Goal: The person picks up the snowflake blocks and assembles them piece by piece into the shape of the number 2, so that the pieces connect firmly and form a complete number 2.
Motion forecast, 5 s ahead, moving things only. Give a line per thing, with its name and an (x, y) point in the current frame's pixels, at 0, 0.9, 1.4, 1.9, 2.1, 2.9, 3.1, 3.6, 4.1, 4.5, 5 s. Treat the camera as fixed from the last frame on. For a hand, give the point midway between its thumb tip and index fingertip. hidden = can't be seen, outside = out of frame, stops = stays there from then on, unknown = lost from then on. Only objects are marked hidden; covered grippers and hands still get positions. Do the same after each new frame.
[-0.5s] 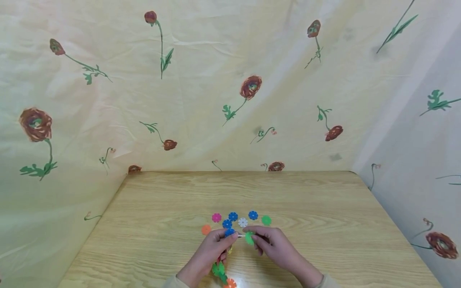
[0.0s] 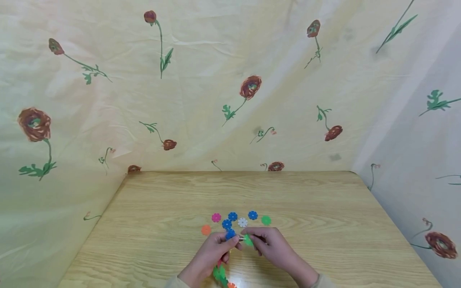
multicolored snowflake block chain: (220, 263) (214, 260) (209, 260) stops
green snowflake block: (248, 240) (243, 235) (239, 235) (239, 236) (239, 237) (239, 236) (240, 234) (240, 234) (240, 235) stops
yellow snowflake block: (229, 250) (229, 250) (225, 250) (244, 248) (246, 253) (252, 247) (252, 242) (250, 234) (248, 234) (247, 235) (245, 237)
left hand: (247, 240) (243, 239) (238, 240) (237, 240) (238, 241) (242, 236) (242, 234) (242, 232) (243, 235) stops
right hand: (252, 235) (254, 229) (239, 254) (253, 258) (253, 257) (258, 251) (258, 241) (259, 235) (257, 235) (257, 237) (252, 237)

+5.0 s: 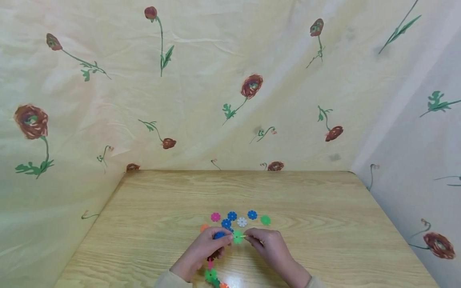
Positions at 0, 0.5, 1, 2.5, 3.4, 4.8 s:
green snowflake block: (238, 237) (231, 237) (225, 234) (228, 235) stops
green snowflake block: (266, 220) (266, 220) (265, 220) (258, 237) (247, 242) (245, 239)
right hand: (252, 237) (249, 239) (269, 223) (263, 235) (252, 237) (252, 229)

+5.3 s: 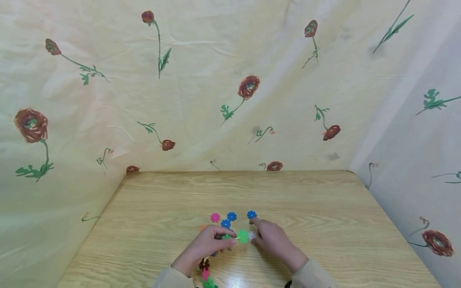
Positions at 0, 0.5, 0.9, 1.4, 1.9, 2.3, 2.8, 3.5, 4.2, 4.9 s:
yellow snowflake block: (237, 238) (235, 235) (234, 235) (236, 236) (236, 237) (235, 237) (237, 238) (226, 230) (226, 232) hidden
green snowflake block: (243, 236) (240, 234) (240, 233) (242, 234) (241, 236) (240, 236) (242, 237) (232, 229) (231, 230) (241, 244)
white snowflake block: (252, 235) (258, 241) (254, 235) (251, 232) (251, 233) (250, 233) (250, 234) (240, 224) (240, 226) (250, 244)
blue snowflake block: hidden hidden hidden hidden hidden hidden hidden hidden (230, 242) (253, 246)
left hand: (244, 238) (242, 236) (243, 235) (244, 237) (244, 237) (243, 238) (245, 239) (234, 232) (234, 233) (244, 247)
right hand: (258, 235) (262, 243) (259, 236) (258, 234) (257, 234) (257, 234) (256, 236) (250, 238) (241, 253) (260, 247)

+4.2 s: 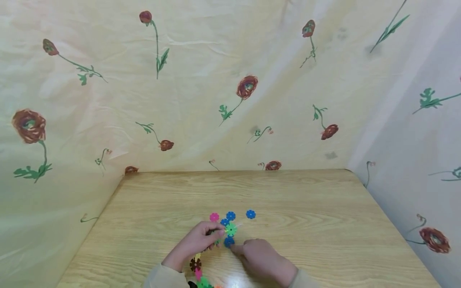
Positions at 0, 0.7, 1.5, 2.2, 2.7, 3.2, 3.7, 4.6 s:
multicolored snowflake block chain: (196, 262) (198, 268) (209, 276) (206, 273) (203, 272) (203, 272) (202, 276) (211, 241)
green snowflake block: hidden hidden hidden (228, 241) (224, 240) (224, 240) (223, 240) (215, 234)
green snowflake block: (230, 230) (241, 243) (250, 251) (243, 240) (240, 237) (240, 238) (237, 240) (229, 234)
white snowflake block: (239, 226) (249, 243) (258, 250) (252, 238) (249, 236) (248, 236) (244, 239) (237, 234)
blue snowflake block: (229, 242) (252, 245) (264, 243) (263, 234) (258, 235) (256, 235) (252, 238) (245, 234)
left hand: (234, 233) (243, 246) (253, 252) (250, 241) (246, 239) (246, 242) (246, 239) (223, 217)
right hand: (240, 252) (259, 246) (270, 247) (267, 235) (263, 234) (260, 233) (256, 237) (250, 232)

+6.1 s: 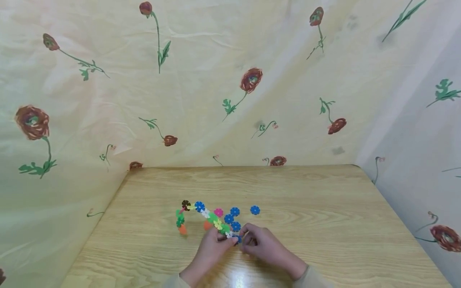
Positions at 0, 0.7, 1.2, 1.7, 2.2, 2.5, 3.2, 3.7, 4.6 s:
multicolored snowflake block chain: (200, 207) (194, 207) (196, 206) (199, 205) (208, 207) (214, 208) (214, 209) (211, 208) (199, 207)
green snowflake block: (213, 218) (207, 218) (209, 217) (212, 217) (220, 219) (225, 221) (226, 222) (224, 220) (211, 218)
yellow snowflake block: (219, 224) (212, 223) (214, 223) (218, 222) (225, 225) (229, 227) (230, 228) (228, 227) (216, 225)
green snowflake block: (225, 229) (219, 228) (220, 227) (224, 227) (231, 229) (234, 231) (235, 232) (233, 230) (221, 229)
blue snowflake block: (255, 210) (255, 210) (260, 224) (257, 227) (248, 231) (247, 232) (246, 233) (243, 234) (232, 230)
right hand: (248, 242) (263, 211) (267, 224) (261, 231) (253, 231) (251, 232) (249, 231) (248, 236) (243, 227)

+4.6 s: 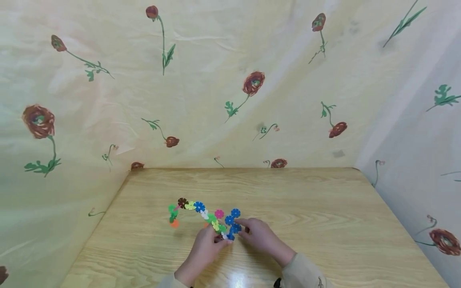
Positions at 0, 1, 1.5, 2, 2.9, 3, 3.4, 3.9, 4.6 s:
multicolored snowflake block chain: (200, 207) (207, 208) (208, 207) (211, 208) (217, 209) (217, 209) (218, 210) (218, 207) (201, 200)
green snowflake block: (212, 219) (218, 221) (219, 220) (222, 221) (227, 222) (227, 222) (227, 224) (226, 221) (211, 214)
yellow snowflake block: (217, 226) (223, 226) (224, 226) (226, 227) (229, 230) (229, 230) (229, 231) (228, 229) (215, 220)
green snowflake block: (222, 230) (228, 231) (229, 230) (231, 231) (234, 234) (234, 234) (234, 236) (234, 234) (220, 225)
white snowflake block: (225, 236) (230, 238) (231, 237) (233, 239) (234, 242) (234, 242) (234, 243) (233, 242) (222, 232)
blue snowflake block: (230, 237) (236, 239) (237, 238) (238, 239) (240, 243) (240, 243) (239, 244) (238, 242) (227, 233)
blue snowflake block: (233, 230) (236, 233) (237, 232) (239, 233) (242, 236) (242, 236) (241, 238) (240, 236) (229, 226)
blue snowflake block: (238, 228) (250, 240) (252, 238) (249, 229) (245, 234) (245, 235) (245, 236) (244, 235) (232, 223)
left hand: (238, 237) (240, 242) (241, 242) (242, 243) (245, 245) (245, 246) (245, 247) (244, 244) (234, 234)
right hand: (243, 228) (256, 239) (260, 242) (255, 228) (251, 232) (250, 232) (250, 233) (249, 232) (247, 226)

